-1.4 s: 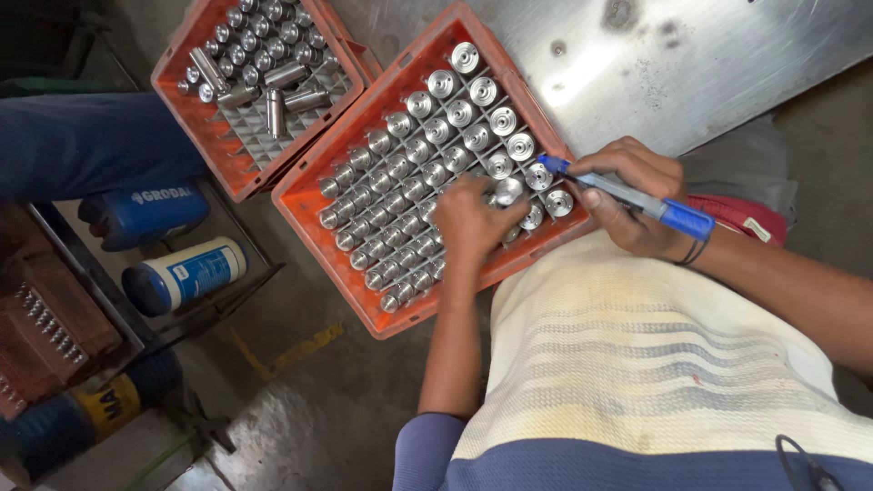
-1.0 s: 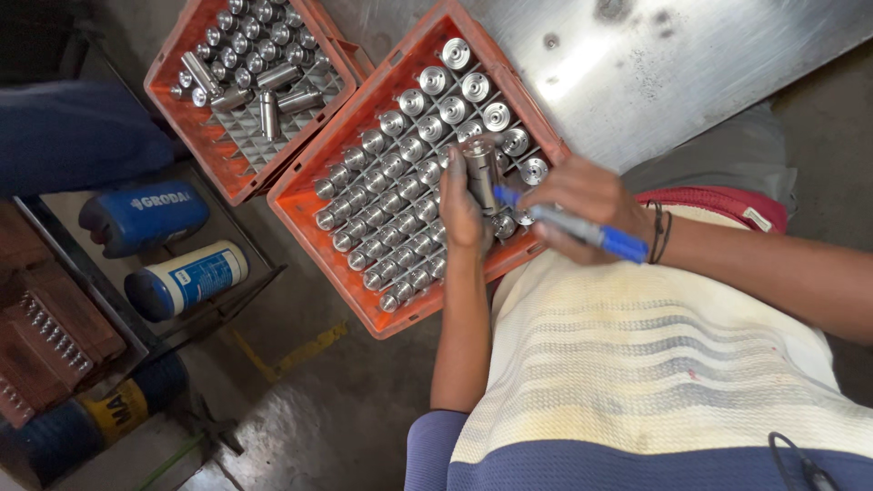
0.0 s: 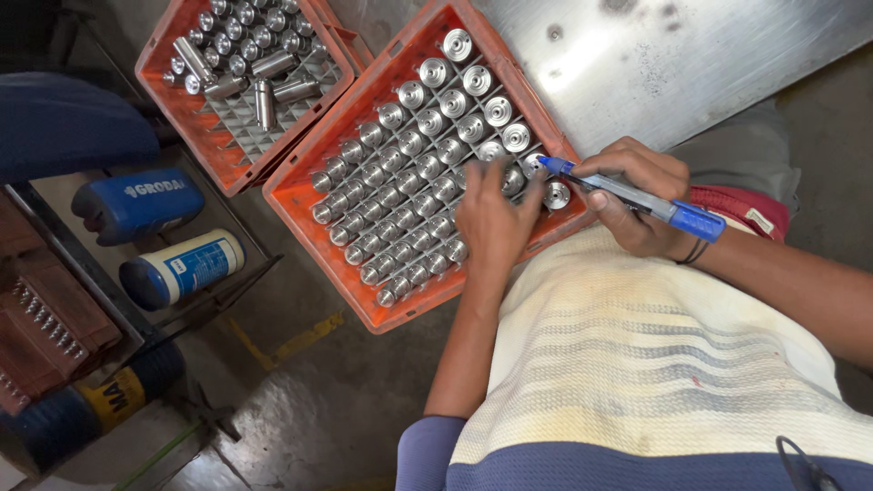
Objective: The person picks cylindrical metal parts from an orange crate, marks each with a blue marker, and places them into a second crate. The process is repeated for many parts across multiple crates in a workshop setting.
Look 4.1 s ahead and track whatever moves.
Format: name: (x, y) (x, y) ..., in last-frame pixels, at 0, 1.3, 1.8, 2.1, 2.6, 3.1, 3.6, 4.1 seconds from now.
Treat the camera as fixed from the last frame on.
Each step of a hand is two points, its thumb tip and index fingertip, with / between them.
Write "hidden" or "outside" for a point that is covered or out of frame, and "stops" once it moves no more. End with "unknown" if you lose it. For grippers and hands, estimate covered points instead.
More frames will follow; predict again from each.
blue marker: (633, 198) (641, 205) (624, 218) (581, 237) (607, 231) (645, 199) (675, 188) (666, 191)
steel cylinder: hidden (521, 179) (491, 204) (495, 168) (496, 187) hidden hidden hidden
steel cylinder: (555, 195) (555, 195) (555, 195) (555, 195) (555, 195) (551, 190) (522, 187) (557, 195)
left hand: (544, 177)/(510, 161) (528, 199)/(516, 166) (506, 196)/(488, 177) (471, 151)/(498, 135) (491, 168)/(498, 162) (566, 205)/(540, 199) (546, 203)/(525, 160) (572, 202)/(534, 202)
right hand: (589, 189)/(582, 172) (595, 190)/(590, 174) (580, 205)/(569, 189) (546, 232)/(540, 219) (568, 227)/(558, 218) (600, 189)/(595, 171) (629, 178)/(625, 156) (619, 180)/(615, 161)

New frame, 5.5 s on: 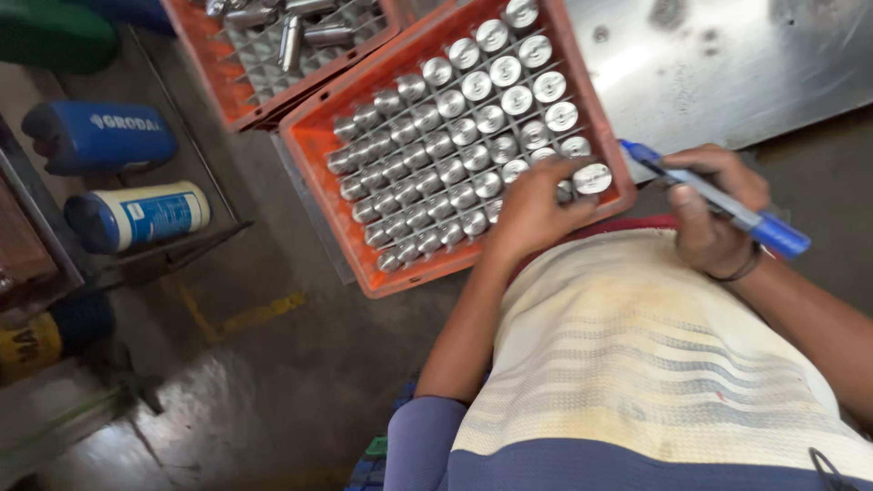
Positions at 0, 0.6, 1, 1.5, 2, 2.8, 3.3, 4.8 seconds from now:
blue marker: (713, 198) (650, 71) hidden hidden hidden (92, 158) outside (343, 397)
orange crate of metal parts: (450, 143) (487, 128) (510, 124) (429, 198) (354, 206) (78, 158) outside hidden
left hand: (598, 203)/(594, 161) (357, 208)/(331, 205) (386, 176)/(377, 155) (421, 265)/(430, 232) (330, 216)/(342, 194) (28, 161)/(39, 158) outside (299, 260)/(297, 223)
right hand: (677, 180)/(675, 162) (614, 83)/(645, 42) (607, 123)/(623, 120) (391, 230)/(401, 226) (310, 185)/(319, 179) (82, 148)/(92, 137) outside (346, 371)/(351, 378)

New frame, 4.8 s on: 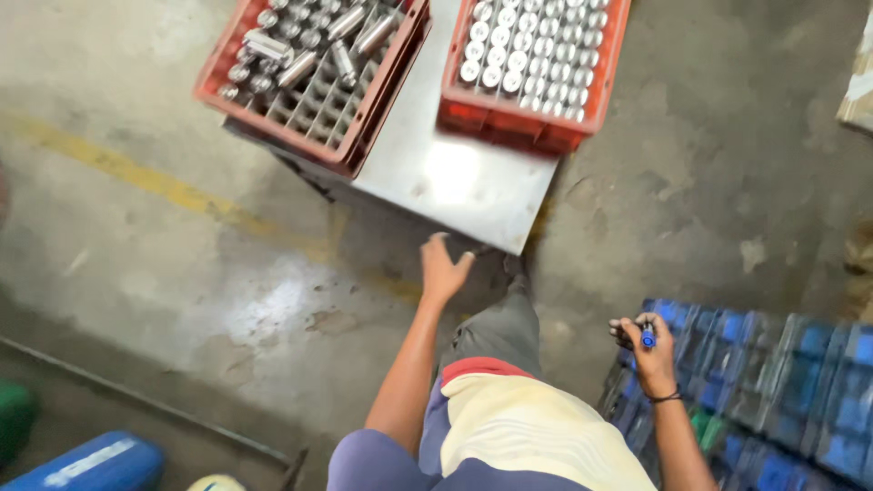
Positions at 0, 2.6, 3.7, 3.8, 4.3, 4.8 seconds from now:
blue marker: (647, 336) hidden outside outside outside outside
orange crate of metal parts: (535, 48) (518, 120) (494, 125) (493, 125) (495, 132) (495, 132)
left hand: (479, 243)/(446, 216) (472, 199)/(447, 208) (458, 235)/(430, 237) (458, 231)/(428, 241) (566, 18)/(529, 30) (542, 103)/(501, 96)

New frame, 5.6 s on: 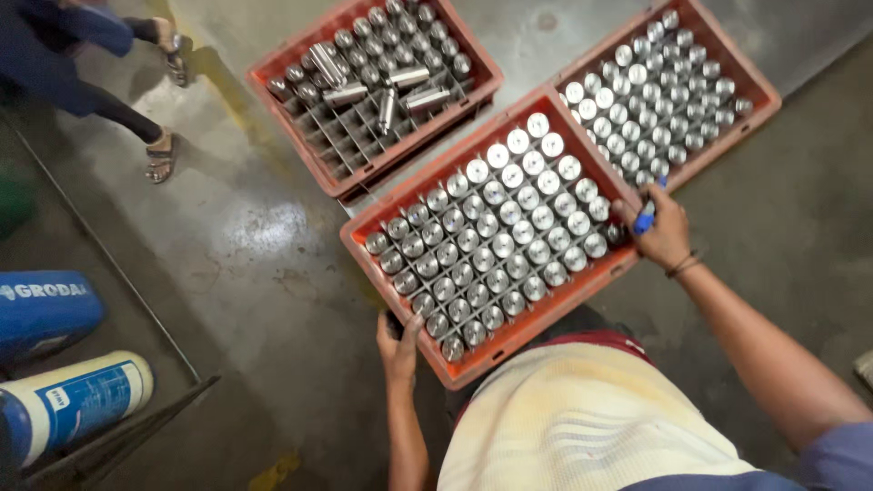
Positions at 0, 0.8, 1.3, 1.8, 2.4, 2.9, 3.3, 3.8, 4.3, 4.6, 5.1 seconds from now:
blue marker: (651, 206) (638, 215) (637, 206) (656, 233) (601, 206) (608, 320) (591, 332) (602, 310) (604, 306) (581, 327) (570, 332)
orange crate of metal parts: (491, 239) (481, 237) (488, 228) (506, 217) (519, 233) stops
steel cylinder: hidden hidden hidden hidden (434, 345) (491, 309) (485, 316) (433, 331) hidden hidden hidden
steel cylinder: hidden hidden hidden hidden hidden hidden hidden hidden (439, 325) (479, 312) (467, 304)
left hand: (418, 318)/(403, 302) (426, 371)/(384, 342) (434, 372)/(395, 334) (453, 340)/(425, 331) (428, 363)/(422, 321) (473, 301)/(481, 290) (478, 305)/(467, 292) (447, 333)/(423, 323) (437, 330)/(428, 307) (450, 298)/(470, 284) (450, 296)/(455, 287)
right hand: (615, 206)/(638, 203) (607, 219)/(624, 209) (610, 215)/(627, 204) (634, 220)/(635, 209) (616, 214)/(601, 207) (578, 318)/(561, 307) (558, 340)/(545, 328) (566, 312)/(553, 297) (567, 311)/(556, 296) (551, 339)/(541, 325) (548, 335)/(535, 321)

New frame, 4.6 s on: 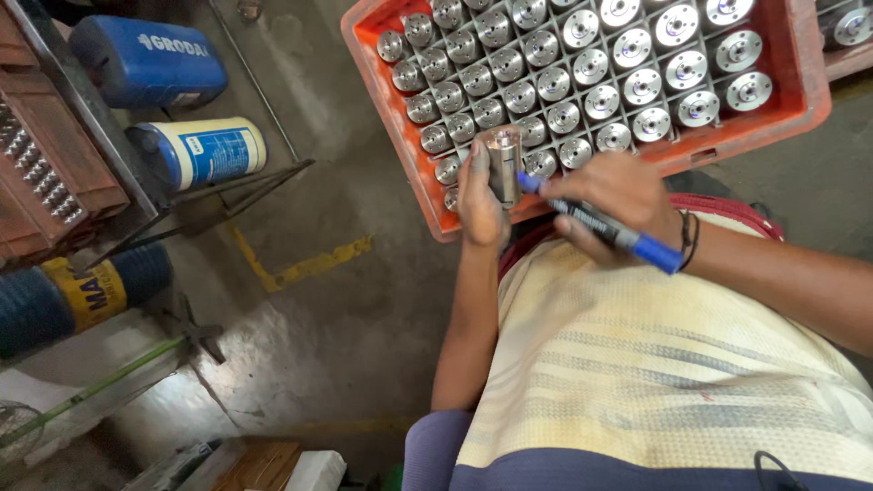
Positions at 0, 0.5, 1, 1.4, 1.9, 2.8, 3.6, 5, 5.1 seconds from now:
blue marker: (600, 224) (587, 224) (642, 200) (663, 192) (664, 195) (651, 207) (643, 192) (664, 183) (705, 153)
steel cylinder: (505, 166) (489, 154) (420, 72) hidden hidden hidden hidden hidden hidden
steel cylinder: hidden hidden hidden (456, 163) (470, 153) (442, 53) hidden hidden hidden
steel cylinder: hidden hidden hidden hidden hidden hidden (414, 159) (372, 166) hidden
left hand: (473, 142)/(505, 129) (468, 139)/(482, 128) (378, 107)/(389, 79) (471, 145)/(461, 133) (479, 158)/(462, 136) (411, 60)/(421, 36) (395, 160)/(406, 127) (434, 171)/(426, 127) (456, 159)/(453, 116)
right hand: (557, 226)/(548, 206) (559, 219)/(547, 198) (600, 195)/(592, 170) (619, 184)/(614, 162) (614, 188)/(608, 167) (608, 197)/(603, 171) (600, 184)/(595, 162) (624, 168)/(620, 146) (660, 135)/(658, 116)

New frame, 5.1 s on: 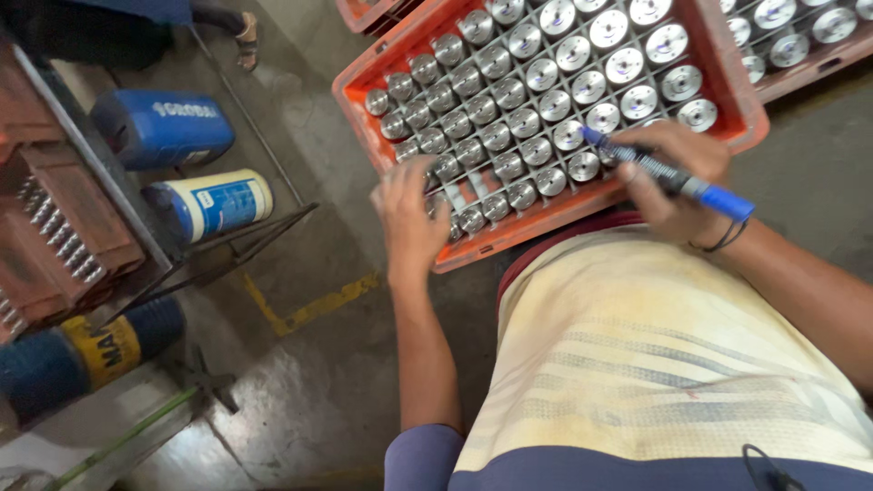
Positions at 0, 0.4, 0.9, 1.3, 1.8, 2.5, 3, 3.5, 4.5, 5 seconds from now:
blue marker: (667, 173) (747, 104) (731, 109) (735, 110) (750, 107) (591, 236) (573, 250) (593, 214) (605, 206) (574, 227)
pair of steel cylinders: hidden hidden (473, 124) (500, 128) hidden hidden hidden hidden hidden hidden
steel cylinder: hidden hidden hidden hidden (390, 192) (433, 190) (481, 197) (457, 195) hidden hidden
steel cylinder: hidden hidden hidden hidden hidden hidden hidden hidden (419, 179) (480, 187)
left hand: (445, 195)/(438, 157) (504, 131)/(523, 105) (452, 139)/(454, 90) (481, 144)/(503, 102) (405, 184)/(394, 173) (397, 172)/(431, 153) (474, 179)/(470, 160) (454, 204)/(435, 187) (430, 186)/(420, 160) (454, 170)/(474, 156)
right hand: (624, 161)/(621, 143) (713, 90)/(713, 74) (698, 91)/(699, 76) (701, 93)/(702, 77) (711, 90)/(710, 76) (566, 218)/(557, 199) (537, 247)/(525, 228) (556, 208)/(545, 187) (558, 208)/(547, 185) (531, 238)/(518, 218)

